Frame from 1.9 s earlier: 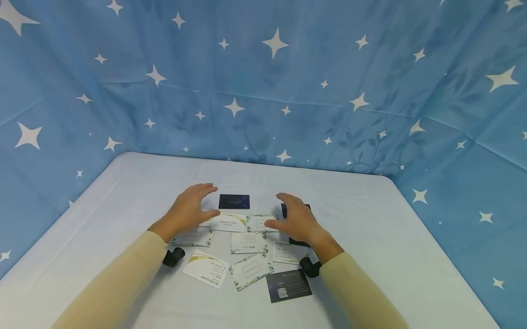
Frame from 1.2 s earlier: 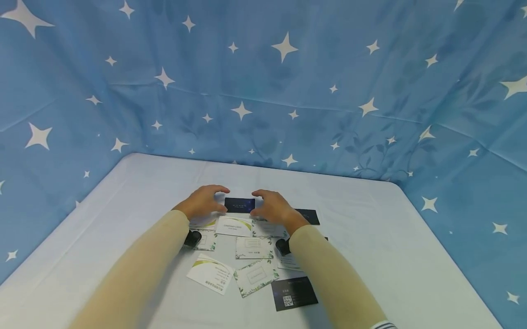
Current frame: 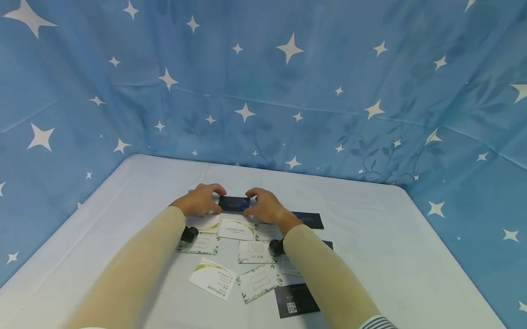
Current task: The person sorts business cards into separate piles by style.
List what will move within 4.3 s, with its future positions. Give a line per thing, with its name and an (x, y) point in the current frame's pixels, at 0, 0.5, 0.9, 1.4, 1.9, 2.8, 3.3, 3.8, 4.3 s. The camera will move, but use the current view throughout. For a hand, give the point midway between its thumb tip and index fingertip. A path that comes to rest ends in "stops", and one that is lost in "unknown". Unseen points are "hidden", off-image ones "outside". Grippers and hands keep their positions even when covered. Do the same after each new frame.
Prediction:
dark blue business card: (235, 204) (218, 193) (214, 191) stops
left hand: (227, 202) (210, 191) (206, 189) (203, 191) (203, 191) (246, 196) (280, 204) (299, 217) (299, 219)
right hand: (248, 203) (231, 193) (228, 191) (225, 192) (226, 191) (284, 197) (314, 211) (320, 220) (320, 221)

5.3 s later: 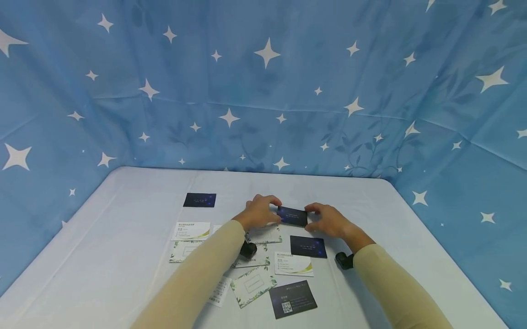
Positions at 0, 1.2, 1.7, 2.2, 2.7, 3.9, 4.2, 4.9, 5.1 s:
dark blue business card: (292, 217) (226, 196) (206, 196) (198, 198) stops
left hand: (285, 213) (219, 193) (199, 193) (191, 196) (191, 196) (200, 188) (230, 193) (302, 231) (302, 240)
right hand: (308, 217) (243, 196) (224, 196) (216, 197) (216, 198) (231, 192) (270, 200) (326, 241) (325, 245)

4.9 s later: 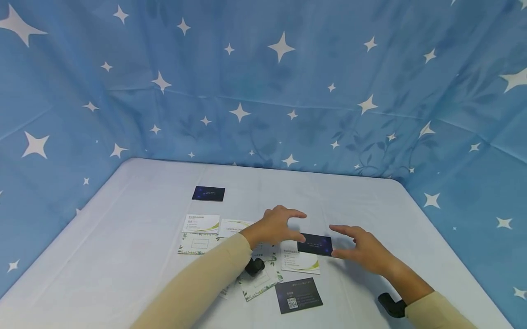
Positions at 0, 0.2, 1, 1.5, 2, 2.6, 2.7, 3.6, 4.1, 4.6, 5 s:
dark blue business card: (315, 244) (315, 244) (313, 242) (298, 223) (253, 201) (222, 195) (220, 195) (210, 194) stops
left hand: (310, 229) (309, 238) (307, 240) (291, 222) (245, 201) (214, 195) (212, 194) (202, 193) stops
right hand: (334, 240) (332, 243) (329, 243) (316, 223) (268, 202) (235, 194) (234, 194) (224, 193) stops

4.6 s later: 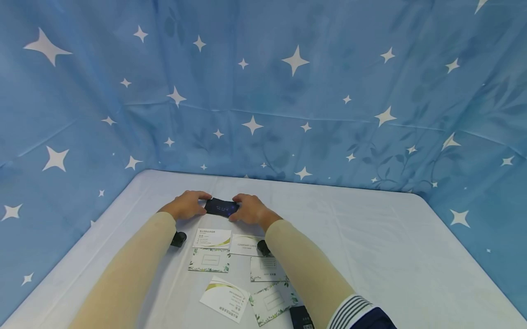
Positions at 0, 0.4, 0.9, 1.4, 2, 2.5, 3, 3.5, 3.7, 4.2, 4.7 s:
dark business card with QR code: (301, 318) (301, 318) (301, 318) (301, 318) (301, 318) (301, 318) (301, 318) (301, 318) (301, 318) outside outside
left hand: (211, 204) (212, 204) (212, 205) (212, 204) (212, 205) (227, 203) (261, 225) (291, 263) (299, 282) (309, 313) (308, 313)
right hand: (234, 208) (235, 207) (236, 207) (238, 208) (238, 207) (254, 203) (284, 224) (307, 261) (315, 277) (323, 311) (325, 320)

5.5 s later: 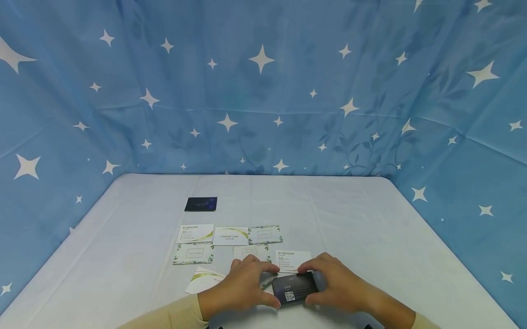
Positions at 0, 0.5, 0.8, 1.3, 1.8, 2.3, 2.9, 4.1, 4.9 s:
dark business card with QR code: (295, 288) (294, 278) (288, 271) (262, 245) (229, 216) (205, 197) (199, 197) stops
left hand: (284, 291) (284, 283) (279, 273) (254, 245) (222, 217) (201, 196) (195, 195) (191, 202) (192, 200)
right hand: (304, 288) (303, 279) (297, 272) (281, 246) (248, 217) (224, 196) (216, 196) (217, 202) (218, 202)

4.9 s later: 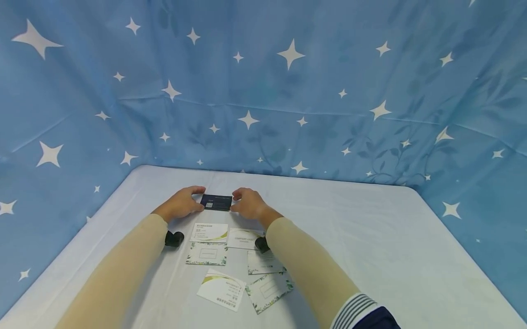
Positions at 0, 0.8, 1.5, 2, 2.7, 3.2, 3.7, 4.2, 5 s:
white business card with gold curve: (244, 239) (244, 239) (244, 239) (245, 237) (250, 207) stops
left hand: (208, 198) (235, 215) (242, 240) (242, 236) (246, 205) (246, 205) (246, 205) (245, 205) (257, 207)
right hand: (234, 202) (254, 217) (259, 240) (260, 238) (264, 205) (263, 205) (263, 205) (264, 206) (273, 206)

